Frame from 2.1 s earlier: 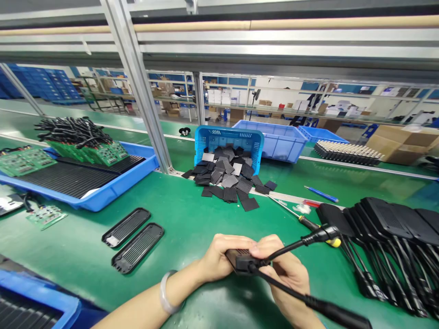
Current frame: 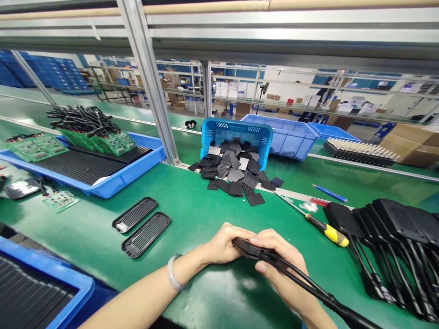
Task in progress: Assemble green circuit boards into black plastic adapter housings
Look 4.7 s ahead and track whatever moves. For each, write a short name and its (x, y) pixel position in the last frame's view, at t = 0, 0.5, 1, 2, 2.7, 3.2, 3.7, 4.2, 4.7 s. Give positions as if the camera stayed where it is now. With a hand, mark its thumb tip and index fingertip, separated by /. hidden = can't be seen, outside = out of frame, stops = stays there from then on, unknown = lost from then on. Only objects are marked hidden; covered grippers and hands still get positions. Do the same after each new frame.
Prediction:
black adapter with two cables: (251, 249) (249, 244) (252, 244) (262, 228) (341, 218) stops
black plastic housing half: (146, 235) (146, 235) (146, 235) (146, 235) (146, 235) (152, 229) (203, 235) (216, 234) (216, 234)
left hand: (249, 248)/(261, 248) (251, 245)/(265, 239) (259, 253)/(264, 246) (242, 227)/(258, 216) (246, 235)/(255, 222) (166, 234)/(161, 212) (210, 216)/(205, 207) (221, 184)/(218, 177) (226, 192)/(222, 183)
right hand: (256, 264)/(252, 246) (262, 252)/(264, 248) (257, 257)/(259, 239) (265, 239)/(265, 211) (341, 226)/(346, 216) (244, 246)/(242, 236) (240, 251)/(234, 247) (243, 246)/(235, 247) (244, 249)/(234, 248)

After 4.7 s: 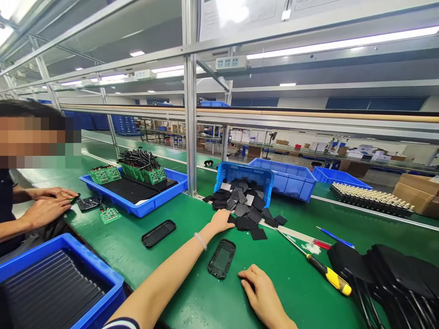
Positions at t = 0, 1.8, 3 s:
black plastic housing half: (158, 233) hidden (225, 252)

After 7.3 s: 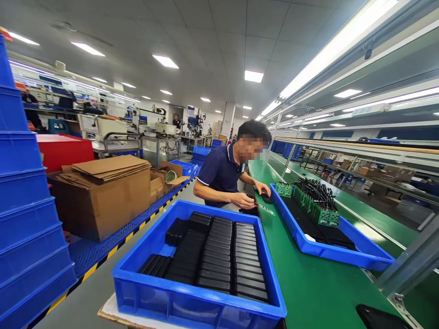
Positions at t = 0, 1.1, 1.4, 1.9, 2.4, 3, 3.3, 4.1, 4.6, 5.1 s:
black plastic housing half: hidden (388, 317) (388, 317) (388, 317) (388, 317) (388, 317) (388, 317) (388, 317) (415, 328) outside
yellow and black screwdriver: (436, 324) hidden hidden hidden outside outside (407, 283) hidden hidden hidden

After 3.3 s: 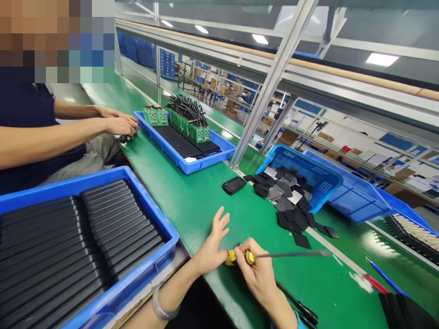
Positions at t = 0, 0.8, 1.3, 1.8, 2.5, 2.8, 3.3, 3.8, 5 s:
black plastic housing half: (234, 186) (234, 186) (243, 182) (282, 235) (304, 256) (307, 259) (308, 254) (305, 277) (307, 275)
yellow and black screwdriver: (252, 258) (307, 258) (340, 274) stops
green circuit board in housing with cables: (250, 268) (250, 270) (258, 269) (344, 263) (318, 267) (320, 269) (315, 258) (314, 282) (317, 281)
left hand: (222, 258)/(223, 211) (237, 240)/(242, 217) (246, 191)/(239, 173) (286, 225)/(288, 230) (314, 270)/(304, 232) (314, 273)/(306, 230) (308, 259)/(296, 248) (305, 290)/(306, 290) (310, 288)/(313, 284)
right hand: (243, 248)/(245, 260) (308, 259)/(306, 259) (264, 294)/(264, 259) (359, 276)/(328, 255) (305, 282)/(308, 257) (303, 284)/(311, 259) (335, 276)/(321, 269) (327, 290)/(319, 276) (331, 291)/(323, 278)

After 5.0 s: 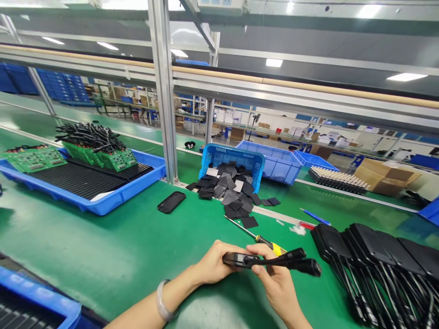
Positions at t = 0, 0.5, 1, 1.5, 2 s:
left hand: (247, 269)/(254, 262) (243, 278)/(245, 269) (243, 281)/(240, 274) (238, 254)/(251, 255) (233, 245)/(244, 236)
right hand: (254, 263)/(249, 255) (255, 262)/(260, 267) (245, 274)/(248, 255) (245, 270)/(242, 257) (246, 268)/(246, 252)

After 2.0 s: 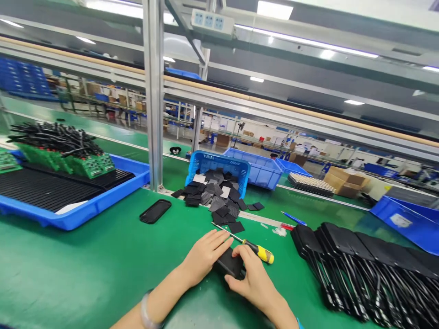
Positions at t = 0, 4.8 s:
black plastic housing half: (155, 211) (171, 221)
left hand: (222, 251)/(233, 242) (193, 230)/(186, 219)

